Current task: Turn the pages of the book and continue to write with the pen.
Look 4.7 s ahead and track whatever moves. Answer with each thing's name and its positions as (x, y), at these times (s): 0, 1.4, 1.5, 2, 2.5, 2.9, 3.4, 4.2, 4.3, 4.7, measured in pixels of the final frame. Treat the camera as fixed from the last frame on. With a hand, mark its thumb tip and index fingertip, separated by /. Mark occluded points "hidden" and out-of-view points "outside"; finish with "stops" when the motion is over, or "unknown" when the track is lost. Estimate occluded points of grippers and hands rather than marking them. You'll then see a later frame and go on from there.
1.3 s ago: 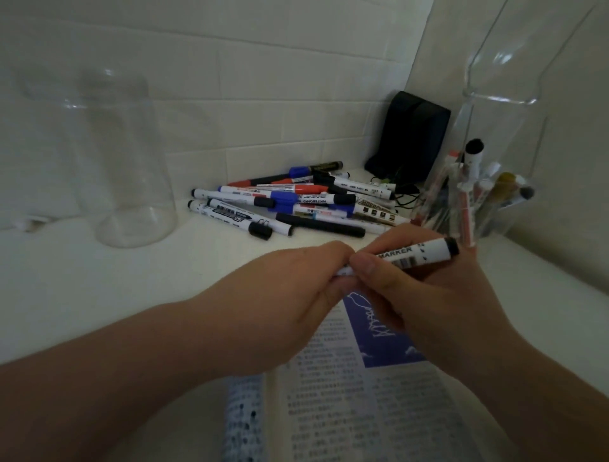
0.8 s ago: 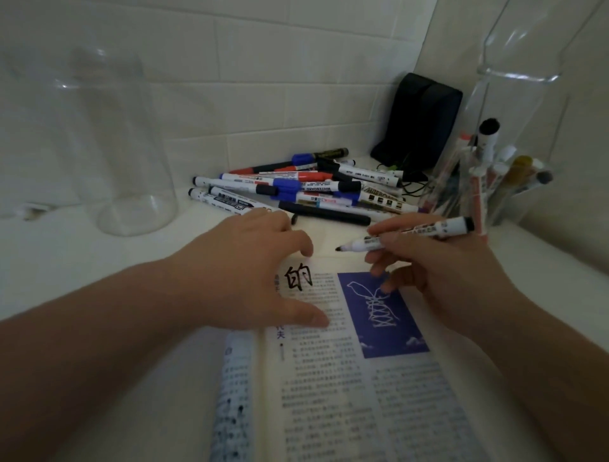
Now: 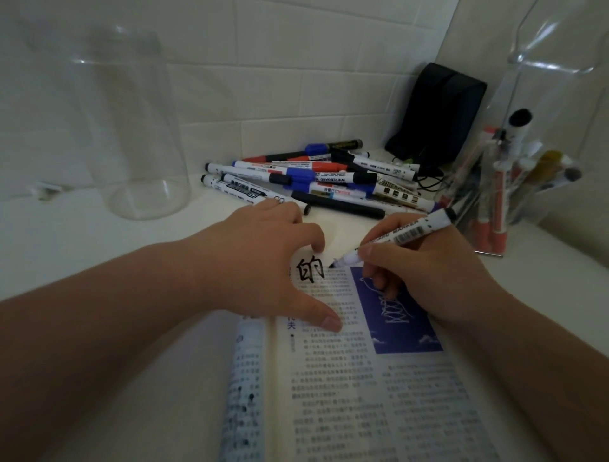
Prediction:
white marker with blue cap: (395, 238) (403, 233) (402, 235) (445, 222) (427, 237) (383, 236) (376, 251) (390, 236) (403, 228) (369, 228)
left hand: (344, 321)/(332, 248) (346, 334)/(335, 253) (348, 333)/(334, 253) (363, 308)/(373, 160) (368, 309)/(388, 183) (345, 252)/(336, 218) (334, 163)/(330, 231) (372, 188)/(349, 224) (383, 210)/(366, 229) (382, 211)/(380, 145)
right hand: (356, 249)/(363, 250) (369, 246)/(391, 256) (367, 247)/(392, 257) (390, 231)/(404, 224) (409, 239)/(402, 237) (410, 242)/(388, 222) (380, 269)/(376, 224) (402, 239)/(408, 237) (414, 225)/(418, 222) (374, 262)/(387, 247)

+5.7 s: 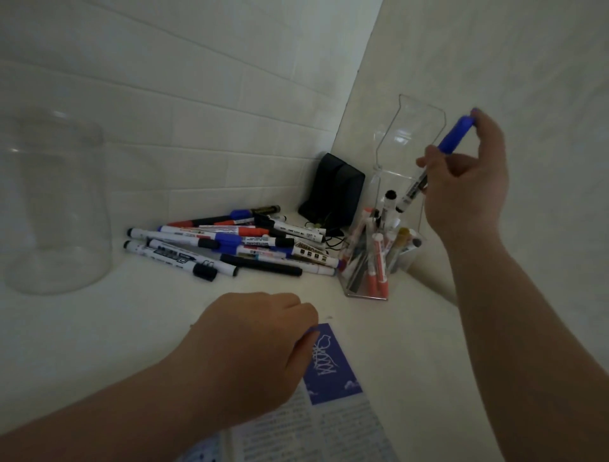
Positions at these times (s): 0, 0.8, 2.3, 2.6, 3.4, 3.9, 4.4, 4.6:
white marker with blue cap: (435, 162) (396, 231) stops
all-black marker pen: (262, 265) (262, 265) (311, 281) (331, 302) (300, 315) (305, 310) stops
left hand: (324, 327)/(314, 337) (313, 317)/(285, 332) (292, 295)/(306, 287) (249, 255)/(269, 269) (263, 270)/(269, 285) (262, 272)/(268, 288) (267, 276)/(269, 290) (271, 278)/(271, 293)
right hand: (436, 146)/(475, 111) (301, 231)/(294, 236) (308, 291)/(294, 285) (293, 300)/(304, 310) (258, 339)/(263, 343) (262, 334)/(268, 339) (265, 339)/(273, 345) (267, 343)/(281, 349)

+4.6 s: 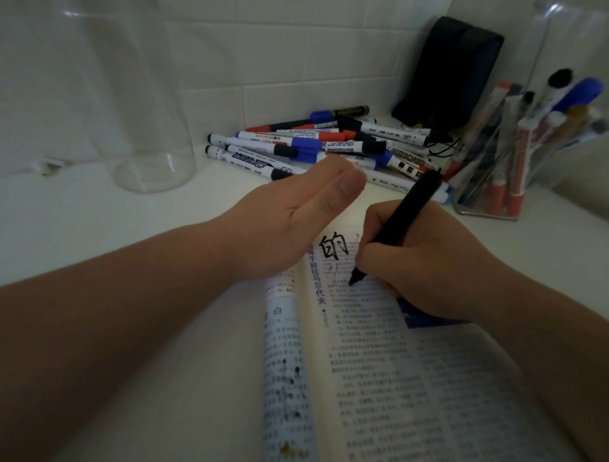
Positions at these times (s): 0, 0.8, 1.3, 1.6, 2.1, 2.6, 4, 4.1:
all-black marker pen: (398, 224) (463, 187) (438, 183) (410, 175) (387, 189) (380, 198) outside outside
left hand: (360, 166)/(358, 195) (362, 229)/(371, 194) (392, 184)/(388, 188) (369, 173)/(357, 190) (356, 122)/(355, 186) (345, 129)/(345, 191) outside outside
right hand: (352, 251)/(369, 260) (425, 199)/(424, 194) (435, 206)/(422, 169) (437, 176)/(422, 164) (415, 187)/(404, 208) (397, 188)/(405, 205) outside outside

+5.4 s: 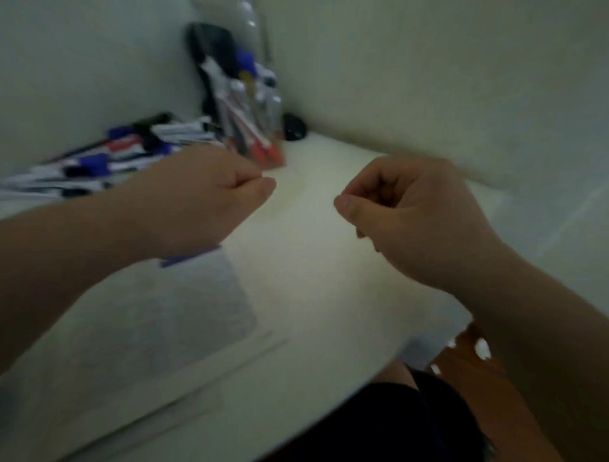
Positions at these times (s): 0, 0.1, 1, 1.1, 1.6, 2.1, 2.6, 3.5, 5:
white marker with black cap: (38, 195) (38, 195) (60, 195) (57, 197) (101, 202) (113, 193) (134, 168) (137, 182) (146, 184)
left hand: (278, 177)/(231, 206) (190, 183)/(143, 217) (47, 235)/outside (39, 231)/outside (73, 239)/(86, 222) (80, 209)/(101, 224) (73, 232)/(79, 193) (101, 255)/(107, 202) (101, 254)/(105, 196)
right hand: (338, 199)/(348, 212) (247, 194)/(261, 207) (71, 195)/(79, 193) (70, 198)/(81, 193) (62, 229)/(69, 228) (53, 205)/(75, 205) (108, 180)/(120, 182) (107, 210)/(115, 213) (117, 215)/(132, 220)

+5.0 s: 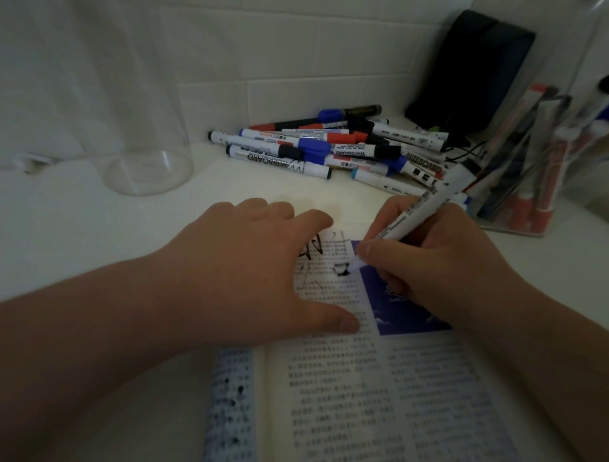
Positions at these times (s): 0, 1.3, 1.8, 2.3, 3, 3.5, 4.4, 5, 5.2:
white marker with black cap: (413, 216) (435, 221) (403, 216) (405, 214) (423, 192) outside (571, 136) (519, 141) (497, 142)
clear lidded box of markers: (542, 143) (542, 143) (542, 143) (542, 143) (542, 143) (542, 143) (546, 144) outside (553, 93)
left hand: (375, 322)/(345, 208) (400, 338)/(383, 107) (348, 220)/(359, 202) (388, 241)/(343, 260) (456, 211)/(414, 240) (556, 166)/(509, 175) outside/(552, 97) outside (554, 200)/outside
right hand: (355, 241)/(372, 254) (395, 215)/(379, 222) (402, 204)/(388, 207) (396, 194)/(397, 226) (449, 147)/(442, 171) outside outside outside (573, 41)/(586, 27)

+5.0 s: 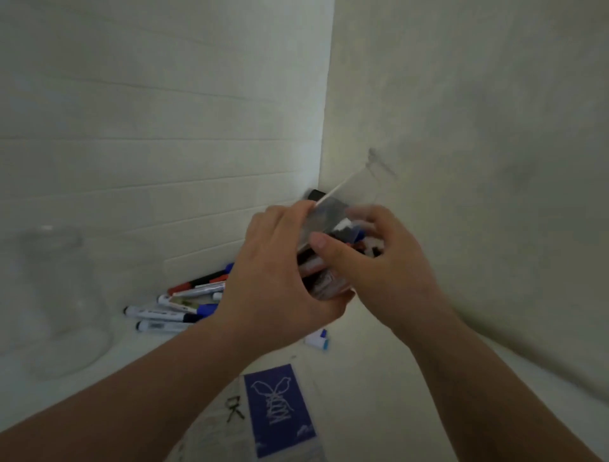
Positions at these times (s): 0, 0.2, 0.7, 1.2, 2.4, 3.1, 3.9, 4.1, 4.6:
white marker with blue cap: hidden hidden (254, 300) (260, 297) (116, 257) outside outside stops
white marker with black cap: (322, 291) (304, 298) (247, 320) (248, 313) hidden hidden hidden hidden hidden
clear lidded box of markers: (335, 238) (312, 276) (278, 309) (263, 300) (88, 296) outside outside stops
empty clear round jar: (50, 303) (50, 303) (50, 303) (50, 303) (50, 303) (50, 303) (50, 303) (82, 287) (198, 275)
left hand: (350, 297)/(316, 207) (304, 343)/(279, 237) (238, 393)/(211, 309) (239, 381)/(213, 314) (81, 354)/(80, 282) outside outside outside (192, 347)/(149, 272)
right hand: (312, 240)/(341, 210) (291, 267)/(310, 249) (275, 300)/(288, 272) (306, 269)/(292, 258) (83, 255)/(73, 240) outside outside/(6, 238) (10, 278)/(63, 271) (171, 262)/(211, 278)

